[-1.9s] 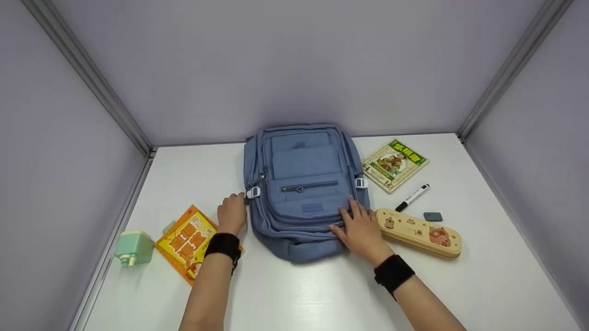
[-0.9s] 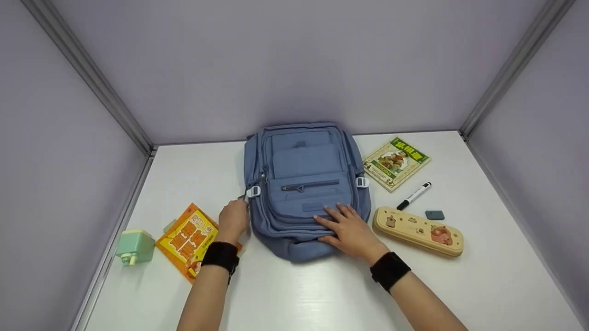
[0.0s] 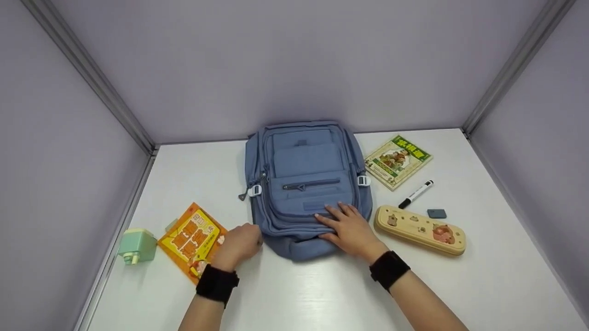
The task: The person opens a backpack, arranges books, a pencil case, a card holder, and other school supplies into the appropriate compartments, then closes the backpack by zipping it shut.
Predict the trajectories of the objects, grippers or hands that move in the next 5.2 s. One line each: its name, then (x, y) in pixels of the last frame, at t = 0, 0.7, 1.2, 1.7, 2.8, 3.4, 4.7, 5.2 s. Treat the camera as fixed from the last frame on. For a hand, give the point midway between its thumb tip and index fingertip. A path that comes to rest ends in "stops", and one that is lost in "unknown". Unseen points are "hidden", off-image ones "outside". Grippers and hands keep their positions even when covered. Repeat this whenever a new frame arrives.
left hand: (258, 242) (286, 250) (293, 231) (292, 232) (282, 227) (282, 226) (287, 229) (317, 229)

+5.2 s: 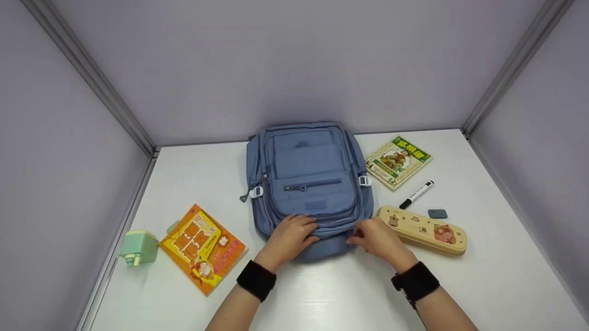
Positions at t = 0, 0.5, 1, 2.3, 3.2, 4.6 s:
right hand: (351, 238) (358, 234) (376, 225) (381, 182) (378, 179) (318, 227)

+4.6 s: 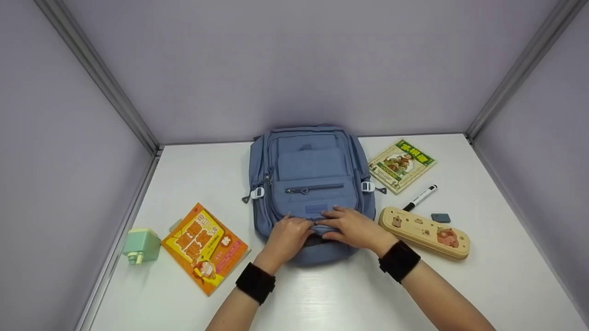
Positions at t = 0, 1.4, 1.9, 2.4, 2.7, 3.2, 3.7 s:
orange book: (205, 248) (205, 248) (206, 248) (207, 244) (211, 235) (213, 230) (221, 218)
left hand: (314, 226) (207, 227) (200, 246) (203, 243) (203, 239) (205, 236) (203, 213)
right hand: (321, 228) (329, 193) (329, 187) stops

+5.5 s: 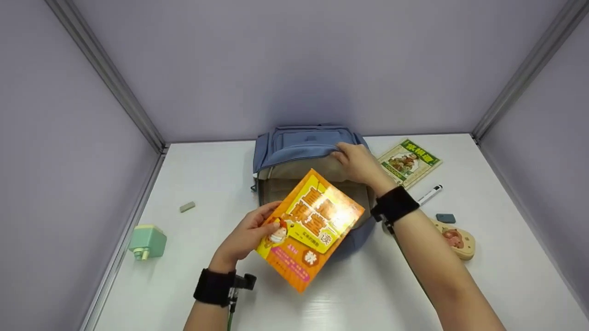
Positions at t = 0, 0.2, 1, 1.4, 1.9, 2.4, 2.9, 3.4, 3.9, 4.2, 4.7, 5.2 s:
orange book: (307, 229) (306, 227) (301, 207) (303, 204) (306, 202) (307, 206) (306, 206) (303, 200) (299, 199) (301, 197) (301, 186) (306, 192)
left hand: (284, 210) (284, 211) (283, 203) (284, 201) (285, 199) (287, 212) (290, 225) (288, 216) (286, 210) (286, 211) (294, 201) (296, 215)

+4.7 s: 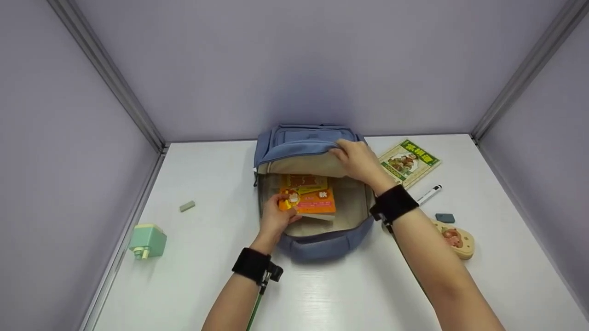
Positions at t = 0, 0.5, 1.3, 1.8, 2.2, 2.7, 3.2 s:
left hand: (295, 201) (297, 216) (301, 206) (288, 166) (288, 167) (285, 174) (276, 172)
right hand: (335, 152) (334, 151) (334, 154) (331, 157) (330, 165) (329, 165) (339, 153)

